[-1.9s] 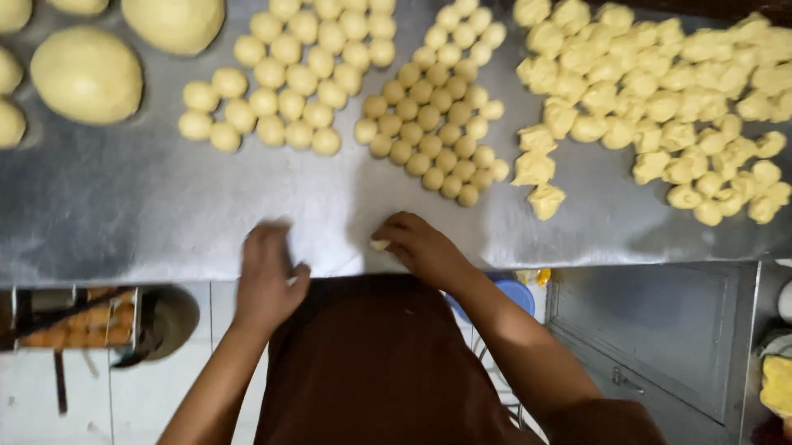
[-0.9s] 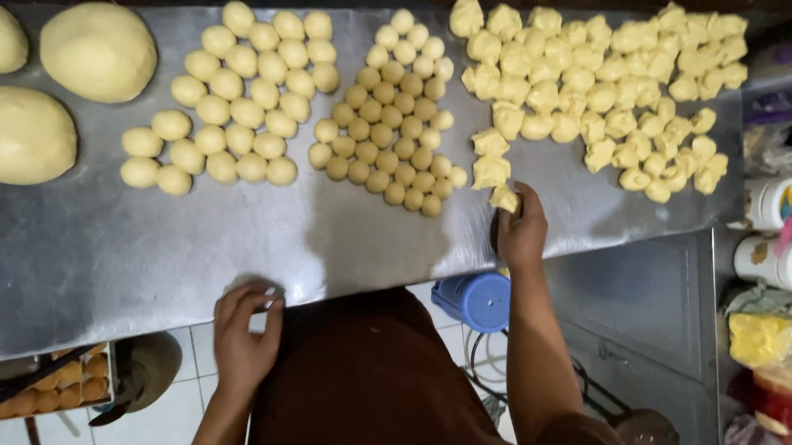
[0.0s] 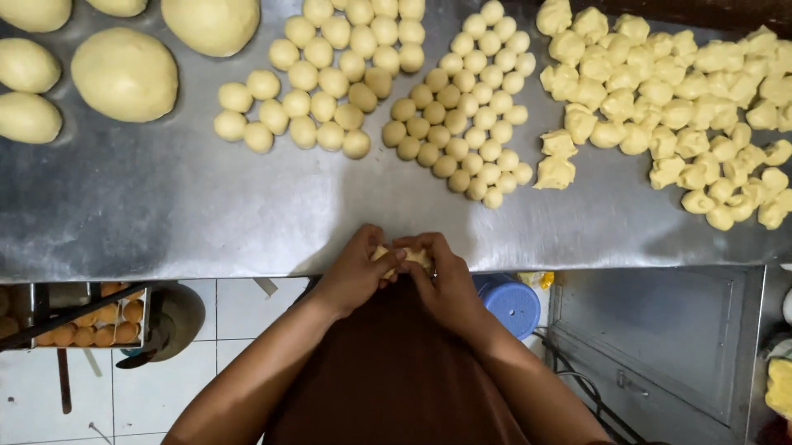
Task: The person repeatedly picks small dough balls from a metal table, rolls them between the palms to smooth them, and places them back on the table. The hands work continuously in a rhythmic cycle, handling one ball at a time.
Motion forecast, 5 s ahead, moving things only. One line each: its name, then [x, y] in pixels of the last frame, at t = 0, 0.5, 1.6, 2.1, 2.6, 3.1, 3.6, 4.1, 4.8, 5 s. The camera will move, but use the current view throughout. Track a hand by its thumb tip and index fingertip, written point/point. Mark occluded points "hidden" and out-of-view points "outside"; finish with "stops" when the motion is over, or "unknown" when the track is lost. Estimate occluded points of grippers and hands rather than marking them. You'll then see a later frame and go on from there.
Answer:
small yellow dough piece: [398, 258] [433, 226] [376, 262] hidden hidden hidden [425, 251] [442, 212] [544, 80] [544, 80]
left hand: [403, 252]/[391, 245] [341, 249]/[344, 244] [365, 256]/[374, 249] [357, 271]/[364, 261] [340, 233]/[342, 215] [372, 232]/[377, 225] [366, 244]/[366, 215] [365, 268]/[355, 231] [363, 277]/[362, 256] [357, 276]/[359, 265]
right hand: [402, 264]/[412, 248] [418, 237]/[417, 226] [385, 260]/[384, 247] [410, 271]/[402, 259] [412, 231]/[410, 210] [394, 233]/[393, 211] [438, 267]/[463, 231] [456, 221]/[456, 199] [612, 128]/[609, 111] [567, 184]/[591, 160]

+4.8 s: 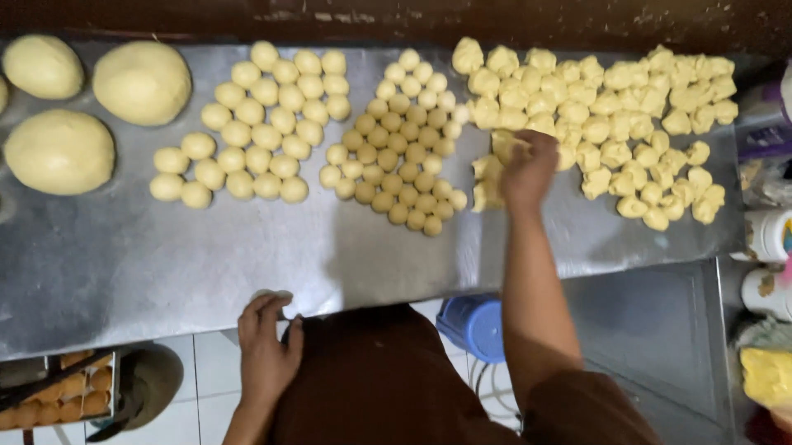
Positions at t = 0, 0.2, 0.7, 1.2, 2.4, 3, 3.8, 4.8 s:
small yellow dough piece: [488, 195] [488, 195] [396, 299] [356, 291] hidden hidden [358, 284] [465, 183]
small yellow dough piece: [488, 168] [488, 168] [488, 168] [488, 168] [488, 168] [488, 168] [488, 168] [474, 213]
left hand: [294, 318]/[291, 297] [288, 318]/[291, 307] [388, 314]/[386, 277] [342, 284]/[339, 289] [288, 282]/[289, 277] [297, 299]/[303, 292] [323, 306]/[304, 265] [376, 303]/[358, 260]
right hand: [518, 149]/[513, 135] [488, 205]/[507, 180] [399, 307]/[390, 288] [332, 309]/[344, 294] [362, 272]/[357, 260] [365, 285]/[362, 272] [366, 289]/[354, 276] [476, 240]/[475, 209]

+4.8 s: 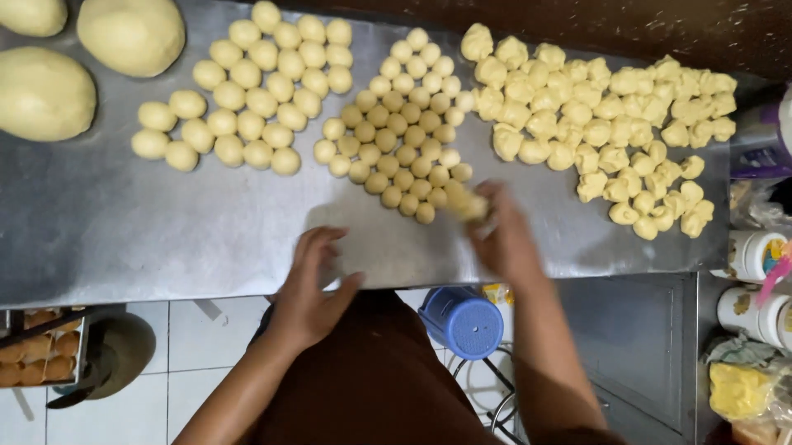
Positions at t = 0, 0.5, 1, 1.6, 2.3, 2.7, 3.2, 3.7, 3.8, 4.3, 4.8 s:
small yellow dough piece: [467, 203] [364, 275] [385, 251] hidden hidden hidden hidden [351, 263] [374, 241] [484, 144] [471, 159]
left hand: [359, 281]/[344, 237] [343, 277]/[343, 282] [275, 279]/[290, 275] [292, 244]/[291, 242] [286, 240]/[283, 242] [313, 249]/[311, 236] unknown
right hand: [467, 227]/[469, 196] [344, 296]/[352, 282] [362, 258]/[358, 263] [324, 240]/[320, 224] [331, 243]/[326, 226] [337, 256]/[330, 243] [366, 255]/[365, 243] [372, 284]/[377, 243] [360, 279]/[353, 250] [499, 147]/[510, 129] [531, 145]/[548, 125]

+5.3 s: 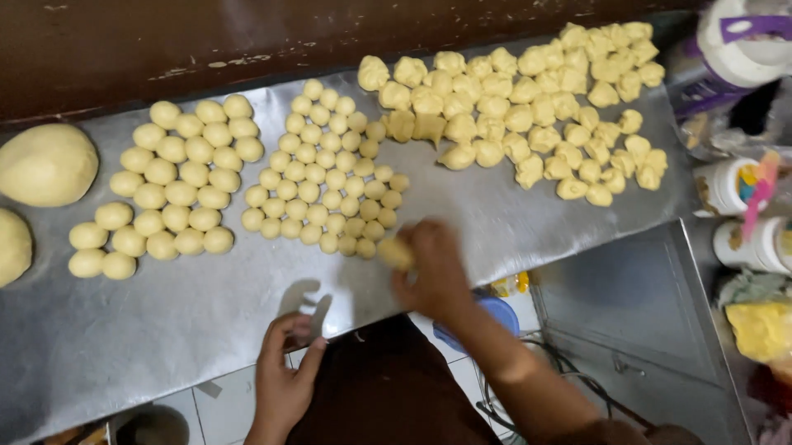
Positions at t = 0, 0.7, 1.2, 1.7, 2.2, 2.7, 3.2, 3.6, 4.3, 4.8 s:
small yellow dough piece: [396, 253] [402, 313] [509, 265] hidden hidden hidden hidden [513, 261] [460, 251] [381, 337]
left hand: [320, 341]/[309, 319] [400, 300]/[397, 307] [483, 277]/[486, 273] [464, 281]/[467, 270] [480, 254]/[481, 258] [473, 279]/[472, 275] [469, 249]/[471, 238] [496, 269]/[497, 237] [410, 327]/[410, 324] [375, 344]/[366, 327]
right hand: [401, 269]/[401, 236] [402, 321]/[404, 306] [515, 264]/[508, 261] [516, 246]/[512, 236] [496, 226]/[481, 227] [511, 260]/[502, 248] [489, 242]/[488, 229] [526, 272]/[537, 237] [474, 264]/[458, 245] [393, 356]/[386, 333]

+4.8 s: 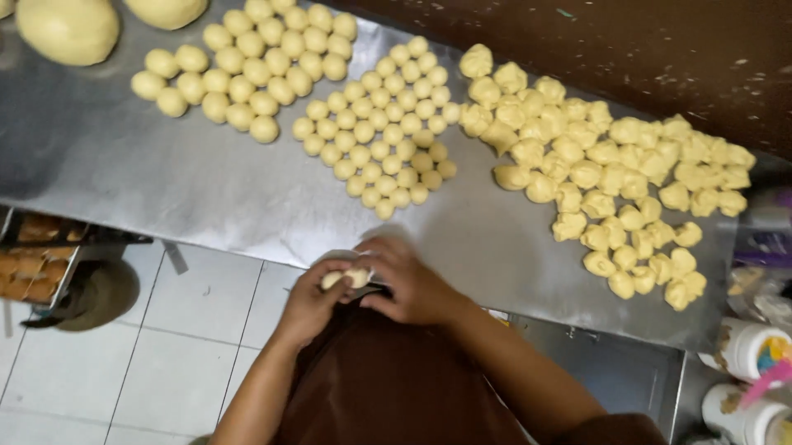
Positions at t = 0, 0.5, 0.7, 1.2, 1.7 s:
small yellow dough piece: [358, 278] [131, 155] [116, 160] [118, 153] [118, 153]
small yellow dough piece: [511, 177] [503, 175] [505, 179] [423, 276] [448, 286]
small smooth dough ball: [332, 281] [109, 170] [88, 170] [97, 170] [97, 170]
left hand: [350, 280]/[349, 262] [127, 163]/[119, 158] [99, 164]/[73, 152] [426, 275]/[430, 261] [458, 273]/[447, 282]
right hand: [362, 294]/[367, 271] [516, 187]/[504, 156] [508, 195]/[508, 169] [422, 292]/[420, 266] [460, 289]/[463, 268]

